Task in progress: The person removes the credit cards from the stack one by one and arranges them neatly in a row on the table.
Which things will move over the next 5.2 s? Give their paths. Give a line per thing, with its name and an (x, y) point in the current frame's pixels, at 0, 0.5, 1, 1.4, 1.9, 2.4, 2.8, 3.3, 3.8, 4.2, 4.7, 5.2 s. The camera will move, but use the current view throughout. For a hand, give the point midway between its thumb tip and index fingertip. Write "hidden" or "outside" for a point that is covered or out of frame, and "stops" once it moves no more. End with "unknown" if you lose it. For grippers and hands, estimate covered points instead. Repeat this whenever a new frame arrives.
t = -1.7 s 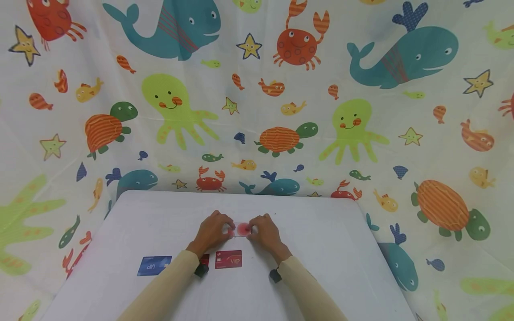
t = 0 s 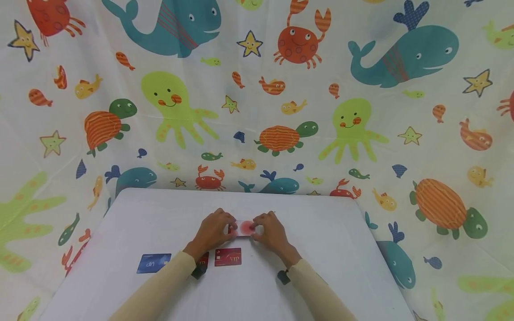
white and pink card: (243, 228) (245, 231) (247, 234) (249, 237) (253, 242) (256, 247) (260, 252) stops
left hand: (233, 233) (235, 235) (236, 240) (239, 242) (242, 247) (245, 253) (248, 257) (250, 258) (249, 259) (248, 259) (243, 254) (239, 248)
right hand: (245, 231) (248, 234) (250, 238) (252, 241) (257, 247) (260, 251) (263, 256) (264, 258) (263, 259) (263, 258) (260, 251) (256, 245)

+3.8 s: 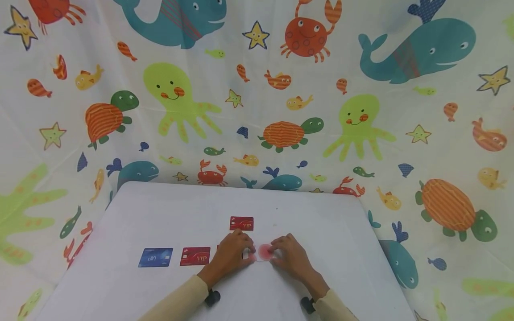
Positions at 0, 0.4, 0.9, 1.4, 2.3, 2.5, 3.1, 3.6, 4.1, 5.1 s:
left hand: (251, 256) (250, 256) (245, 250) (240, 244) (232, 234) (230, 233) (231, 228) stops
right hand: (265, 256) (265, 255) (262, 248) (258, 242) (250, 233) (249, 231) (244, 228) stops

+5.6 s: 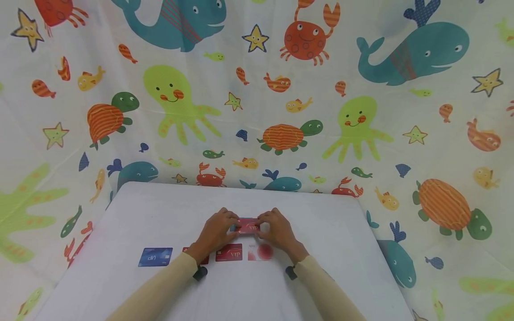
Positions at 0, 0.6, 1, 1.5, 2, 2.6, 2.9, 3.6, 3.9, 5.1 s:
red VIP card: (247, 226) (251, 228) (254, 230) (258, 232) (262, 234) (268, 237) (269, 236) (274, 238) (277, 239) (285, 244)
left hand: (237, 231) (240, 234) (243, 235) (247, 237) (250, 238) (255, 241) (257, 240) (262, 243) (265, 243) (274, 248)
right hand: (250, 229) (254, 231) (257, 234) (261, 236) (265, 237) (270, 240) (272, 240) (278, 242) (280, 244) (290, 249)

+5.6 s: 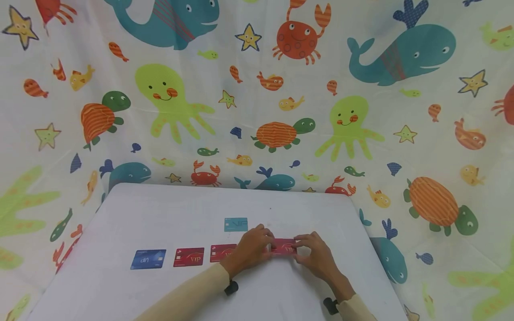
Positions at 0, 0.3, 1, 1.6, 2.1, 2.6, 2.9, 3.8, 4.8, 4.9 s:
left hand: (273, 250) (274, 251) (275, 255) (275, 255) (275, 256) (274, 256) (270, 252) (250, 243) (237, 238) (236, 238)
right hand: (288, 252) (289, 253) (289, 255) (289, 256) (289, 256) (289, 257) (288, 254) (273, 244) (263, 237) (262, 237)

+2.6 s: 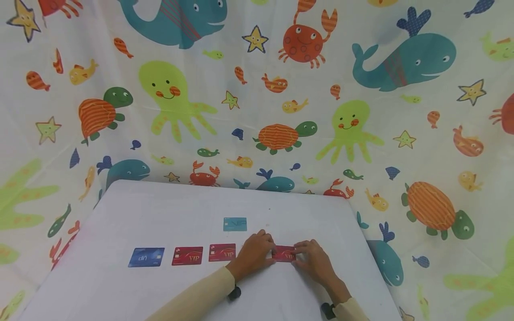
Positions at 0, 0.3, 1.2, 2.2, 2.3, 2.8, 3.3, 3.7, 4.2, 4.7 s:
left hand: (274, 257) (269, 253) (250, 243) (237, 239) (236, 238) (230, 237) (225, 235) (223, 230) stops
right hand: (288, 258) (288, 255) (272, 245) (263, 238) (262, 238) (257, 236) (252, 234) (246, 230) (241, 226) (237, 226)

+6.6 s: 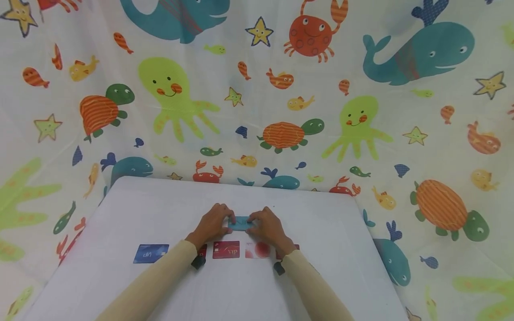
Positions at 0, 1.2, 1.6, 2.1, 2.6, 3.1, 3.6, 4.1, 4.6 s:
light blue card: (240, 223) (245, 231) (248, 232) (252, 233) (256, 233) (261, 232) (268, 234) (276, 238) (281, 242)
left hand: (229, 229) (232, 236) (235, 236) (239, 237) (243, 238) (249, 238) (255, 238) (263, 242) (268, 246)
right hand: (242, 226) (248, 236) (251, 237) (255, 237) (259, 237) (265, 236) (271, 238) (280, 243) (285, 247)

